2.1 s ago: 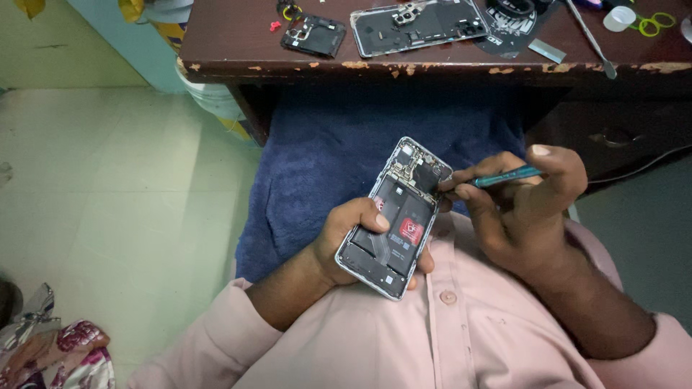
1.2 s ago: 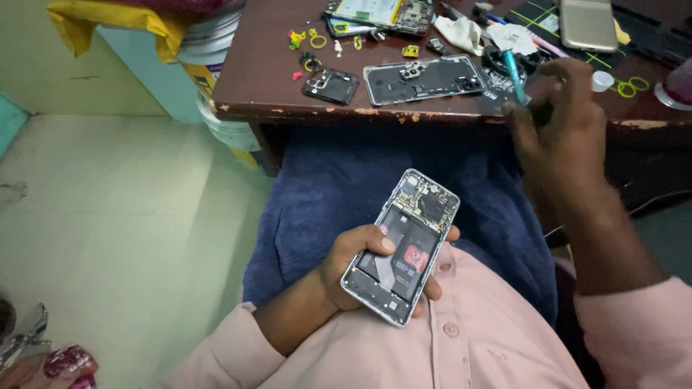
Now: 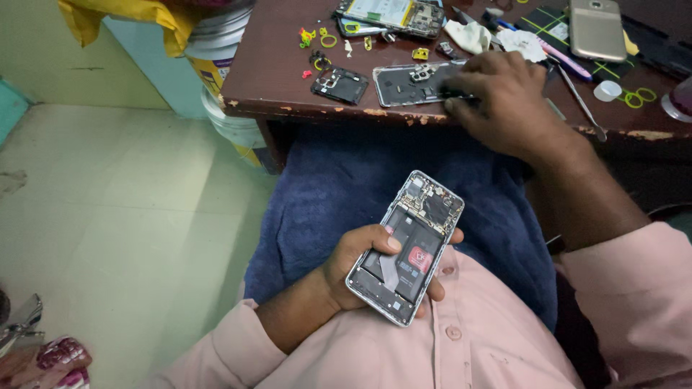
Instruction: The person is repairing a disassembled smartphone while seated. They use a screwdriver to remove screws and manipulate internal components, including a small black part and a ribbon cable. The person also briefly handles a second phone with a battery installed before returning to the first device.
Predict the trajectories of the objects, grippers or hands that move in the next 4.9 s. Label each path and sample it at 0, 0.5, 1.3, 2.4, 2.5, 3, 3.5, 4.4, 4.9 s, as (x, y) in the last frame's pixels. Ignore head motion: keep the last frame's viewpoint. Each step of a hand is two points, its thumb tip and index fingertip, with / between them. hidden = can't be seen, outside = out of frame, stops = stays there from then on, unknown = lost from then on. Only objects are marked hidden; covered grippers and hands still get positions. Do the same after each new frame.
opened smartphone with exposed battery: (405, 247) (404, 247) (405, 246) (293, 181) (267, 173) (335, 206) (335, 201) (326, 200) (347, 205)
black ribbon cable: hidden hidden hidden (465, 77) (477, 102) (406, 179) (391, 179) (389, 195) hidden
left hand: (388, 241)/(452, 238) (387, 241)/(450, 237) (388, 241)/(451, 238) (270, 204)/(334, 142) (247, 200)/(303, 124) (307, 224)/(378, 171) (311, 211)/(371, 173) (304, 211)/(360, 158) (327, 217)/(384, 165)
right hand: (453, 111)/(448, 83) (456, 104)/(451, 93) (454, 114)/(455, 95) (489, 90)/(494, 82) (491, 109)/(492, 101) (434, 186)/(440, 157) (410, 187)/(413, 167) (372, 203)/(371, 202) (423, 144)/(423, 136)

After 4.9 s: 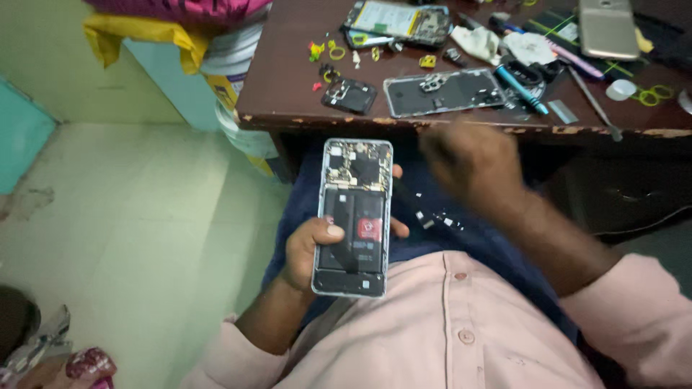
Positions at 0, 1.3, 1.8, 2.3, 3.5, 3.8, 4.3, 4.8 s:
opened smartphone with exposed battery: (353, 217) (416, 212) (414, 208) (444, 213) (451, 219) stops
black ribbon cable: hidden (493, 170) (514, 195) (472, 231) (452, 240) stops
left hand: (332, 230)/(389, 176) (403, 222)/(446, 195) (409, 212)/(453, 192) (446, 248)/(448, 198) (452, 254)/(450, 204) stops
right hand: (428, 153)/(428, 145) (510, 200)/(507, 172) (512, 200)/(502, 190) (492, 214)/(488, 196) (459, 208)/(455, 183) (459, 204)/(453, 183) (463, 200)/(456, 180) (464, 198)/(457, 181)

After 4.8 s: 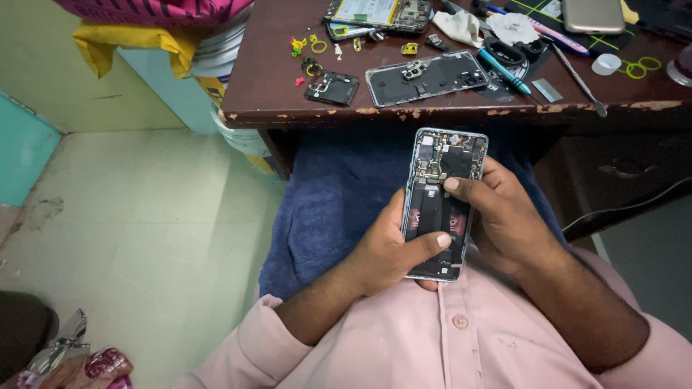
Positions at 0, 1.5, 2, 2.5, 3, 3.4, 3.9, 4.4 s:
opened smartphone with exposed battery: (443, 204) (430, 197) (404, 181) (402, 184) (405, 183) (405, 185) stops
black ribbon cable: (444, 221) (432, 214) (413, 197) (410, 199) (413, 197) (412, 196) (408, 202) (407, 196)
left hand: (445, 238)/(440, 188) (437, 227)/(429, 181) (419, 211)/(404, 173) (416, 208)/(402, 173) (415, 204)/(405, 174) (412, 205)/(405, 174) (412, 211)/(401, 173) (414, 210)/(406, 171)
right hand: (451, 182)/(444, 166) (455, 186)/(444, 175) (443, 236)/(434, 214) (440, 236)/(426, 215) (439, 230)/(429, 213) (438, 224)/(429, 219) (447, 205)/(434, 213) (508, 161)/(527, 165)

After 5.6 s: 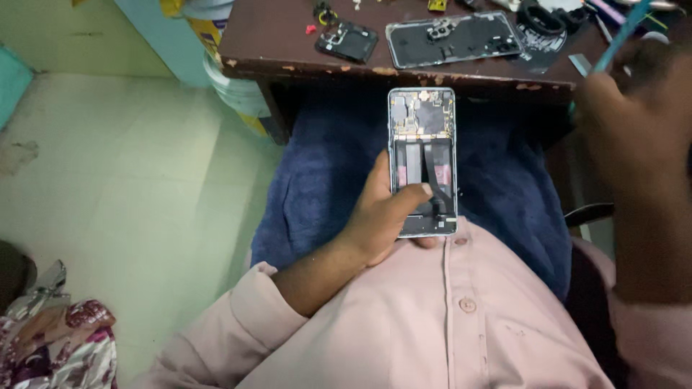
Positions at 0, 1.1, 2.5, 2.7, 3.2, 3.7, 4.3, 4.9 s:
opened smartphone with exposed battery: (423, 162) (429, 165) (428, 165) (418, 164) (414, 156) (406, 161) (408, 164) (410, 167)
teal precision screwdriver: (608, 54) (473, 153) (459, 152) (498, 109) (539, 67) (555, 184) (496, 205) (487, 215)
black ribbon cable: (431, 178) (437, 179) (434, 178) (444, 158) (471, 100) (502, 32) stops
left hand: (426, 190)/(424, 146) (435, 194)/(425, 145) (431, 192)/(423, 147) (426, 177)/(420, 143) (410, 185)/(408, 136) (375, 146)/(429, 152) (383, 152)/(431, 158) (387, 153)/(434, 162)
right hand: (590, 77)/(617, 52) (441, 158)/(440, 145) (440, 164)/(447, 150) (469, 120)/(478, 116) (525, 64)/(530, 60) (532, 181)/(603, 135) (480, 211)/(525, 171) (462, 223)/(501, 202)

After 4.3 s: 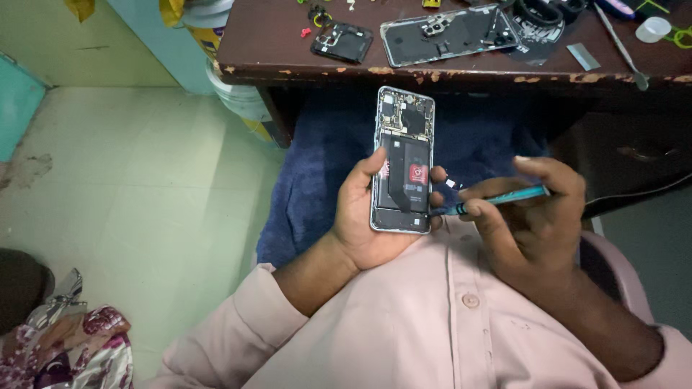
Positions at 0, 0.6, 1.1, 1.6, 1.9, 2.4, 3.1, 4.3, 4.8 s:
teal precision screwdriver: (492, 201) (484, 211) (481, 207) (484, 204) (483, 203) (477, 206) (485, 204) stops
right hand: (477, 207)/(520, 165) (460, 219)/(498, 197) (458, 219)/(489, 199) (456, 219)/(499, 181) (460, 224)/(498, 179) (458, 228)/(490, 182) (468, 219)/(497, 183) (461, 223)/(490, 176) (467, 219)/(500, 170)

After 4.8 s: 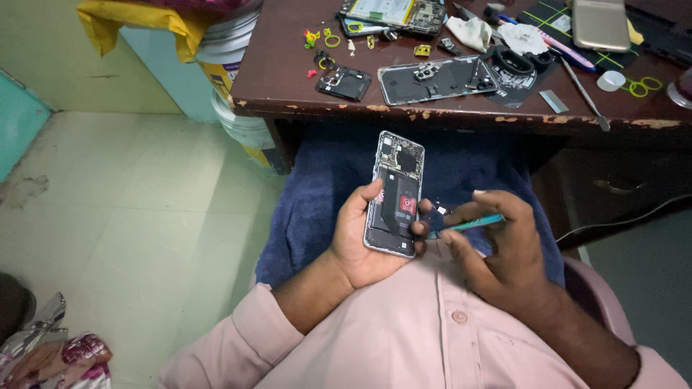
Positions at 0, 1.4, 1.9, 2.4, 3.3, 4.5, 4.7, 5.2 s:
teal precision screwdriver: (465, 226) (456, 239) stops
right hand: (453, 241)/(479, 197) (441, 251)/(458, 229) (437, 248)/(461, 226) (444, 249)/(468, 217) (462, 245)/(461, 224) (464, 240)/(466, 225) stops

